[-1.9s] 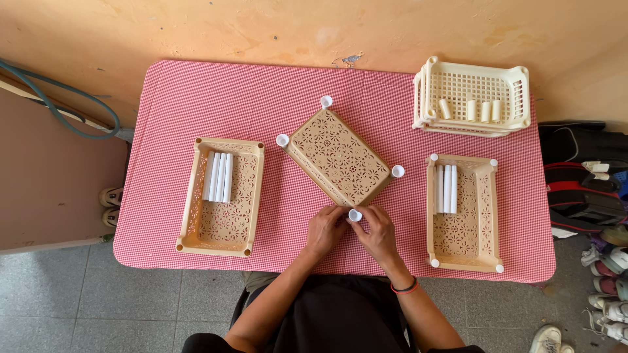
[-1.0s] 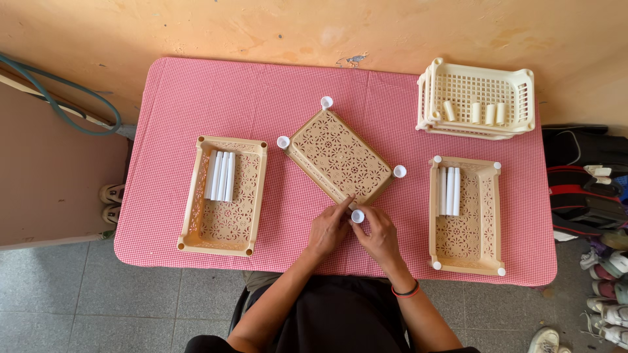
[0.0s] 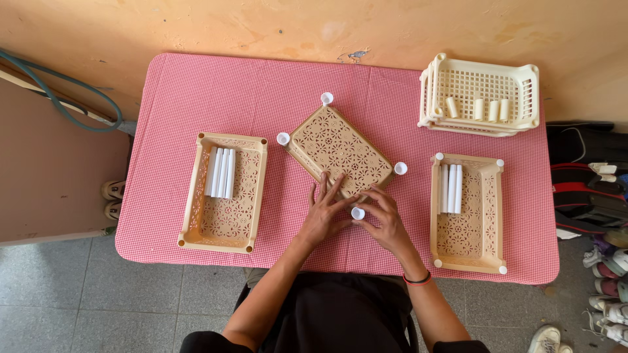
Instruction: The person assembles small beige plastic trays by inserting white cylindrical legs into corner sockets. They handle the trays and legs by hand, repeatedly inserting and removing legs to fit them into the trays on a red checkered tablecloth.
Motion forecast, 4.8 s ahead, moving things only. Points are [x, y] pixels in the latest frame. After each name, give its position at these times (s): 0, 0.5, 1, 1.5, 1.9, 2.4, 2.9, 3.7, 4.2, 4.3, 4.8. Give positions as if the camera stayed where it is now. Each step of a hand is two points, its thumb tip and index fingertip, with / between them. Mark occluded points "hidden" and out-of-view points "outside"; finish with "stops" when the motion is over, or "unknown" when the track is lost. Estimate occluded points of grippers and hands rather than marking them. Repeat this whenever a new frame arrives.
left hand: [354, 225]/[359, 197] [353, 227]/[357, 199] [353, 223]/[356, 201] [353, 225]/[356, 200] [352, 221]/[355, 201] [352, 219]/[355, 201] [353, 223]/[355, 208] [353, 230]/[354, 216] [354, 228]/[353, 211] [357, 231]/[355, 210] [352, 232]/[351, 217]
right hand: [353, 224]/[356, 207] [353, 225]/[356, 208] [354, 224]/[355, 207] [354, 224]/[355, 207] [352, 223]/[356, 207] [352, 222]/[357, 203] [355, 226]/[363, 202] [365, 233]/[369, 213] [364, 233]/[369, 211] [359, 231]/[365, 213] [346, 230]/[352, 211]

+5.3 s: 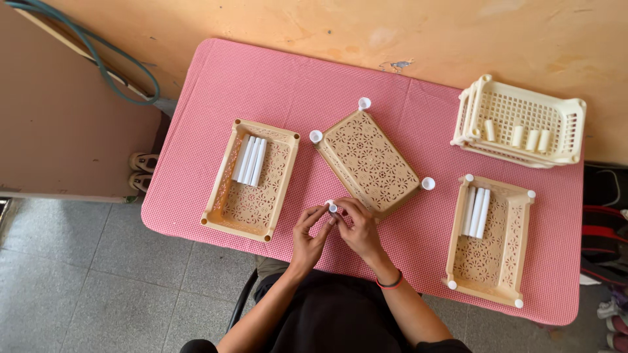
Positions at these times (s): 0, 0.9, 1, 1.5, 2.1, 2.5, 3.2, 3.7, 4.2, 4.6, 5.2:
beige perforated plastic tray: [369, 163] [369, 163] [369, 163] [369, 163] [369, 163] [373, 160] [379, 161] [388, 157] [389, 159] [391, 164] [394, 162]
white flared plastic leg: [333, 208] [306, 161] [306, 161] [314, 164] stops
white flared plastic leg: [316, 136] [316, 136] [316, 136] [316, 136] [316, 136] [321, 130] [325, 140] [328, 147] [334, 181] [345, 201] [365, 214]
white flared plastic leg: [428, 183] [428, 183] [428, 183] [428, 183] [428, 183] [428, 182] [438, 185] [453, 160] [448, 132] [438, 124] [427, 111]
left hand: [334, 222]/[330, 205] [312, 196]/[305, 168] [313, 197]/[306, 167] [334, 202]/[331, 178] [366, 201]/[351, 169] [387, 230]/[369, 194] [357, 143]/[329, 112] [351, 157]/[331, 128] [353, 200]/[337, 168] [358, 219]/[346, 187] [371, 231]/[368, 203]
right hand: [336, 214]/[335, 202] [311, 166]/[311, 159] [310, 166]/[310, 160] [350, 198]/[358, 187] [420, 197]/[443, 178] [416, 194]/[428, 174] [376, 226]/[391, 222] [407, 212]/[414, 209] [415, 207]/[434, 193] [406, 198]/[435, 181] [391, 201]/[413, 182]

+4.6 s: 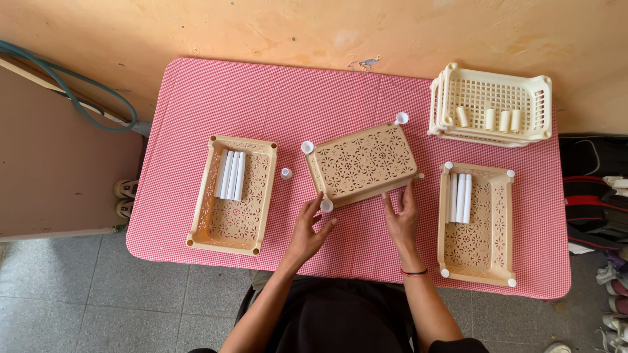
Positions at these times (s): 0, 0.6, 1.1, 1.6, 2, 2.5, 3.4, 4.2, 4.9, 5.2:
white flared plastic leg: [327, 205] [347, 215] [356, 220] [356, 220] [357, 220] [357, 219] [361, 217] [363, 219] [362, 220] [364, 215]
white flared plastic leg: [401, 119] [389, 108] stops
left hand: [338, 222]/[323, 191] [352, 231]/[346, 204] [349, 231]/[351, 211] [347, 230]/[357, 209] [351, 229]/[355, 211] [352, 226]/[353, 215] [357, 227]/[354, 214] [357, 225]/[358, 214] [364, 230]/[363, 216] [359, 227]/[360, 213]
right hand: [381, 194]/[408, 174] [369, 200]/[388, 178] [348, 233]/[363, 213] [346, 228]/[358, 214] [350, 229]/[355, 215] [347, 231]/[356, 210] [354, 225]/[359, 210] [364, 229]/[367, 213] [358, 229]/[363, 209] [371, 226]/[371, 207]

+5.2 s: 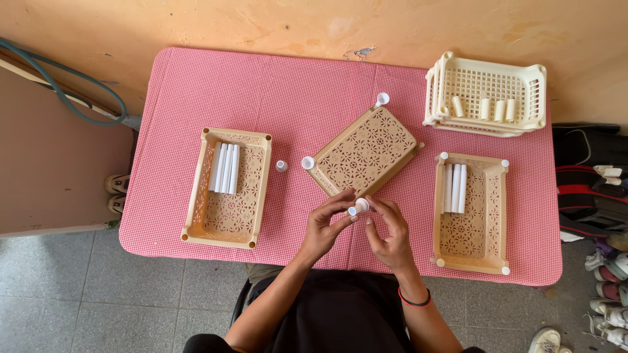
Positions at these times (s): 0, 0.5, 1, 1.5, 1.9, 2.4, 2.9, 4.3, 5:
white flared plastic leg: [359, 207] [357, 208] [350, 208] [333, 206] [296, 193] [274, 181] [272, 181] [279, 180] [279, 180]
left hand: [355, 219]/[356, 205] [355, 216]/[357, 199] [353, 220]/[346, 190] [334, 216]/[326, 194] [298, 212]/[290, 194] [281, 219]/[271, 185] [283, 220]/[270, 186] [314, 192]/[296, 157] [358, 238]/[341, 197]
right hand: [366, 218]/[366, 199] [354, 216]/[357, 204] [354, 218]/[358, 205] [336, 215]/[339, 203] [299, 199]/[299, 186] [276, 186]/[277, 178] [279, 186]/[274, 174] [343, 213]/[372, 184] [395, 149]/[422, 136]

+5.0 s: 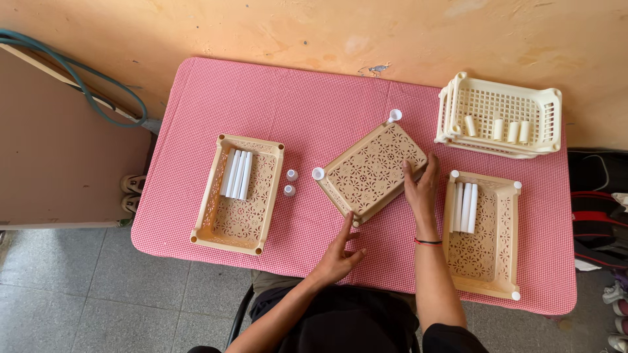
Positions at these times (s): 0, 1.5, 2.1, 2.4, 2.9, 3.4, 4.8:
white flared plastic leg: [395, 116] [428, 182] [425, 182] [424, 187] [418, 194] [412, 211] [353, 224]
left hand: [366, 250]/[349, 208] [350, 208]/[330, 172] [380, 247]/[362, 202] [373, 236]/[355, 197] [369, 233]/[348, 194] [372, 236]/[343, 192] [336, 206]/[326, 177]
right hand: [405, 163]/[433, 151] [381, 232]/[386, 224] [416, 183]/[436, 170] [420, 188]/[427, 176] [407, 203]/[422, 183] [404, 216]/[413, 201] [351, 240]/[357, 226]

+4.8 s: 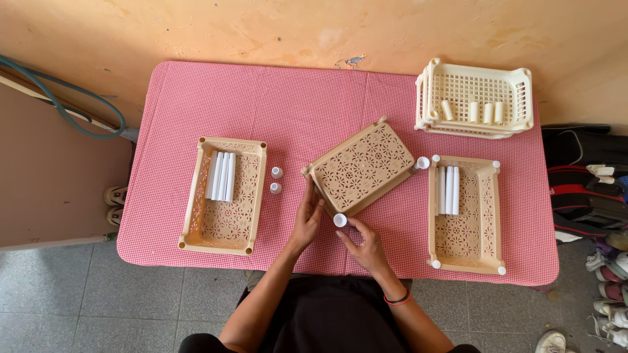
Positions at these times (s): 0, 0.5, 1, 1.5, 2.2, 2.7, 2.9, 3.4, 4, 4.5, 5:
left hand: [321, 202]/[310, 175] [330, 234]/[335, 212] [331, 230]/[331, 213] [334, 228]/[335, 215] [333, 229]/[334, 216] [333, 229]/[334, 215] [336, 228]/[334, 215] stops
right hand: [338, 235]/[343, 222] [331, 232]/[341, 214] [334, 228]/[340, 214] [332, 231]/[342, 212] [331, 229]/[338, 213] [330, 231]/[338, 212] [333, 229]/[339, 216] [334, 230]/[339, 215] [336, 229]/[334, 212] stops

